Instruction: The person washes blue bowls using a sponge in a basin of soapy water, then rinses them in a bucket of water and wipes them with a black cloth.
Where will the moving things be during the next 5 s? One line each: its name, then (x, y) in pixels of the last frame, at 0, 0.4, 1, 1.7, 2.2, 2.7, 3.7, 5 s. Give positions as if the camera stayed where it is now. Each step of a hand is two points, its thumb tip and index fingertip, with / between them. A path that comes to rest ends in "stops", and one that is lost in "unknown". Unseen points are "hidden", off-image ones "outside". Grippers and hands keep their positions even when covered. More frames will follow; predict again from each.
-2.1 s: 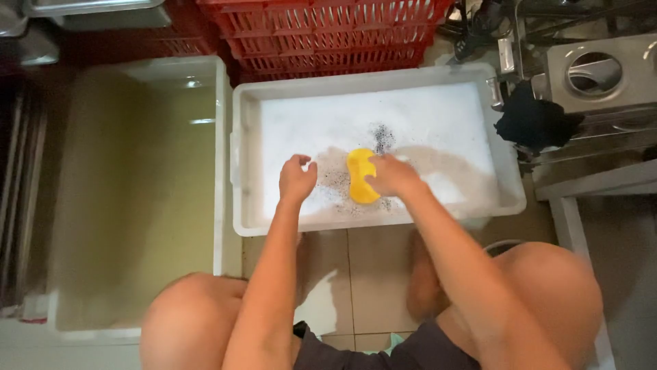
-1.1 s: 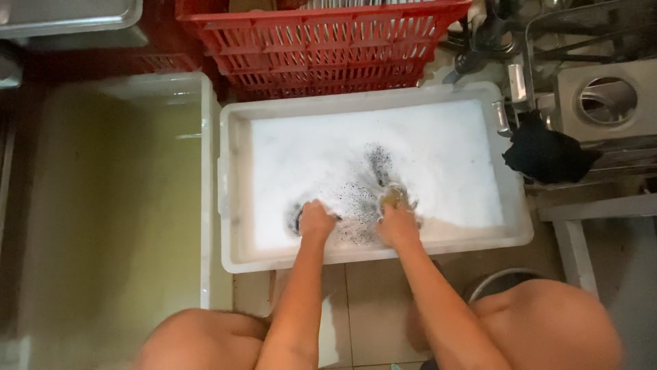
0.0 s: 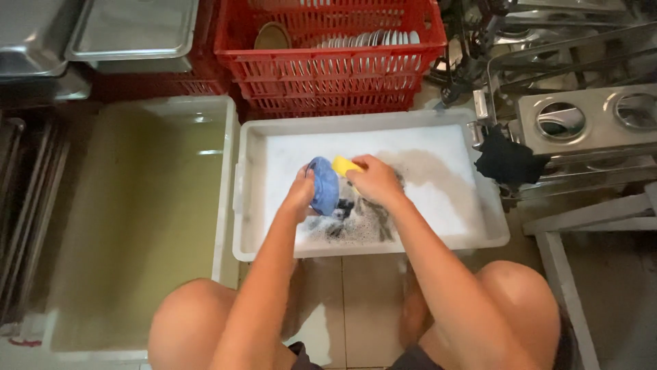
yellow sponge: (346, 166) (316, 151) (335, 135) (329, 156) (333, 156) (336, 152) (346, 134) (331, 146)
translucent blue bowl: (323, 186) (313, 169) (324, 156) (323, 129) (321, 129) (324, 132) (323, 126) (333, 127)
left hand: (311, 169)/(311, 165) (292, 140)/(312, 144) (300, 112)/(317, 134) (289, 100)/(299, 123) (288, 98)/(299, 120) (289, 105)/(298, 120) (286, 93)/(298, 110) (291, 97)/(302, 114)
right hand: (344, 174)/(350, 162) (326, 172)/(311, 147) (332, 161)/(332, 136) (336, 175)/(328, 163) (340, 173)/(334, 164) (342, 170)/(337, 159) (350, 156)/(343, 141) (337, 164)/(326, 151)

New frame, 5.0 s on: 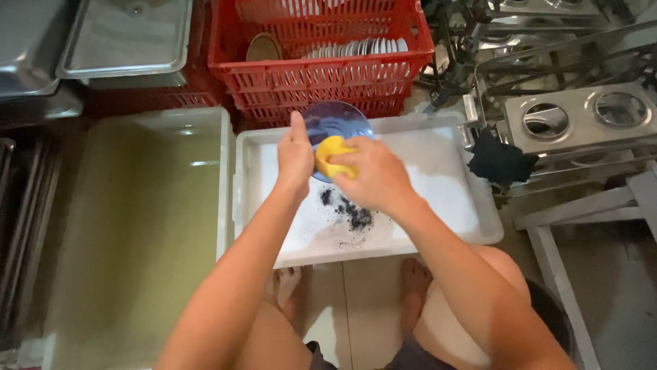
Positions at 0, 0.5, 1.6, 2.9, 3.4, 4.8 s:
yellow sponge: (335, 156) (340, 152) (389, 117) (339, 149) (360, 135) (342, 147)
translucent blue bowl: (336, 139) (333, 140) (347, 132) (341, 144) (360, 175) (337, 155)
left hand: (296, 113)/(305, 127) (295, 115)/(303, 125) (306, 105)/(336, 125) (318, 120)/(332, 132) (343, 132)/(349, 141) (320, 137)/(330, 139)
right hand: (341, 174)/(330, 161) (347, 172)/(336, 158) (352, 107)/(370, 109) (331, 161)/(332, 145) (349, 144)/(350, 126) (330, 143)/(346, 146)

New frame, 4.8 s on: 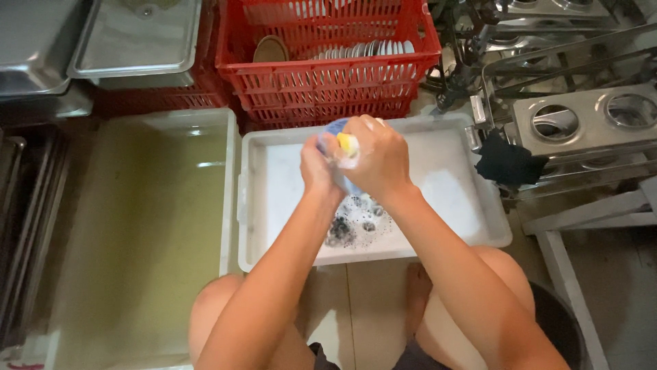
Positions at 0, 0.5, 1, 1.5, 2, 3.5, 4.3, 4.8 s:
yellow sponge: (347, 145) (351, 124) (365, 114) (388, 106) (375, 126) (352, 190) (306, 180) (378, 182)
translucent blue bowl: (342, 154) (348, 163) (349, 150) (336, 126) (348, 125) (320, 204) (350, 187) (324, 175)
left hand: (325, 136)/(335, 138) (326, 125)/(339, 137) (322, 114)/(332, 127) (287, 116)/(305, 116) (314, 97)/(347, 118) (304, 193)/(305, 199) (327, 187)/(322, 182) (318, 193)/(322, 167)
right hand: (334, 141)/(351, 144) (340, 128)/(353, 108) (364, 123)/(369, 98) (385, 111)/(399, 87) (350, 142)/(358, 140) (348, 186)/(354, 190) (291, 176)/(305, 180) (368, 189)/(384, 187)

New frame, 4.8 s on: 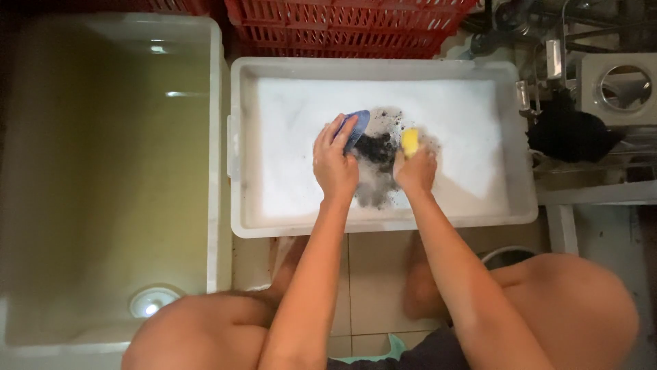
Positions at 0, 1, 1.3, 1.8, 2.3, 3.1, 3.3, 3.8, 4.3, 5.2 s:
yellow sponge: (410, 142) (344, 128) (346, 121) (342, 150) (346, 159) (396, 149) (395, 127) (381, 137) (380, 130) (388, 138)
translucent blue bowl: (352, 131) (367, 167) (367, 167) (354, 141) (352, 149) (354, 138) (361, 146) (354, 138) (355, 138) (356, 128)
left hand: (341, 153)/(352, 119) (334, 128)/(345, 132) (321, 124)/(347, 134) (317, 128)/(346, 132) (324, 128)/(338, 138) (318, 110)/(329, 132) (337, 117)/(338, 131) (328, 105)/(335, 114) (326, 116)/(340, 120) (322, 110)/(331, 117)
right hand: (397, 150)/(415, 149) (324, 123)/(336, 122) (333, 120)/(344, 123) (341, 169)/(336, 145) (347, 177)/(344, 151) (369, 140)/(385, 146) (390, 132)/(401, 124) (382, 149)/(386, 135) (379, 143)/(395, 126) (388, 151)/(388, 135)

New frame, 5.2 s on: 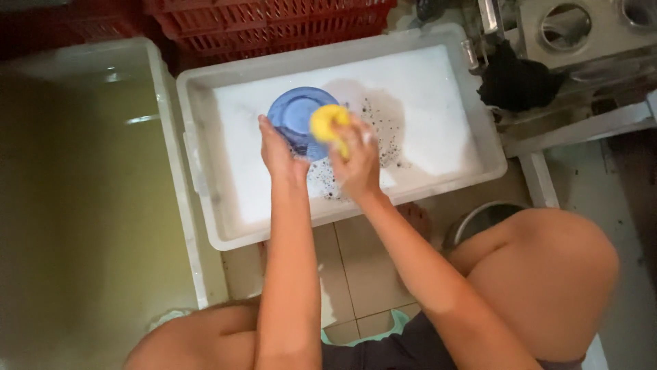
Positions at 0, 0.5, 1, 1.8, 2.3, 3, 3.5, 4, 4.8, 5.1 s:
yellow sponge: (331, 125) (348, 98) stops
translucent blue bowl: (303, 121) (322, 141) (336, 143) (328, 154) (328, 139) (346, 161) (410, 144) (514, 178) (532, 264) (537, 279)
left hand: (262, 110)/(278, 115) (287, 115)/(293, 124) (324, 126)/(311, 122) (320, 163)/(309, 172) (318, 149)/(298, 152) (325, 176)/(320, 177) (377, 133)/(378, 125) (490, 163)/(496, 157) (516, 249)/(510, 236) (544, 265)/(531, 251)
right hand: (335, 138)/(332, 122) (360, 122)/(350, 130) (359, 160)/(362, 138) (345, 148)/(353, 144) (351, 130)/(352, 128) (362, 147)/(366, 142) (438, 154)/(439, 144) (534, 188)/(543, 181) (542, 279)/(547, 279) (558, 288)/(547, 287)

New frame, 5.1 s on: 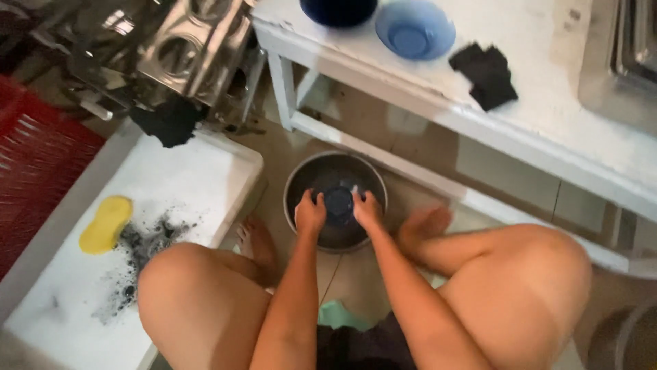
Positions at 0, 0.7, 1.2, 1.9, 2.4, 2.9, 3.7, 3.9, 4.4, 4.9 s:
translucent blue bowl: (338, 201) (326, 196) (338, 203) (323, 191) (338, 181) (325, 184) (343, 174) (336, 171) (333, 202) (337, 184)
left hand: (319, 195)/(313, 191) (315, 189)/(307, 181) (323, 208)/(315, 205) (310, 175)/(308, 186) (323, 200)/(326, 207) (311, 170)/(309, 180) (331, 168)/(326, 171) (322, 158)/(318, 159) (315, 191)/(314, 191) (318, 185)/(320, 179)
right hand: (356, 192)/(360, 194) (343, 196)/(343, 200) (357, 191)/(360, 191) (334, 195)/(338, 198) (354, 168)/(353, 165) (341, 188)/(338, 193) (358, 166)/(359, 165) (356, 173)/(355, 174) (350, 192)/(355, 194) (359, 178)/(354, 171)

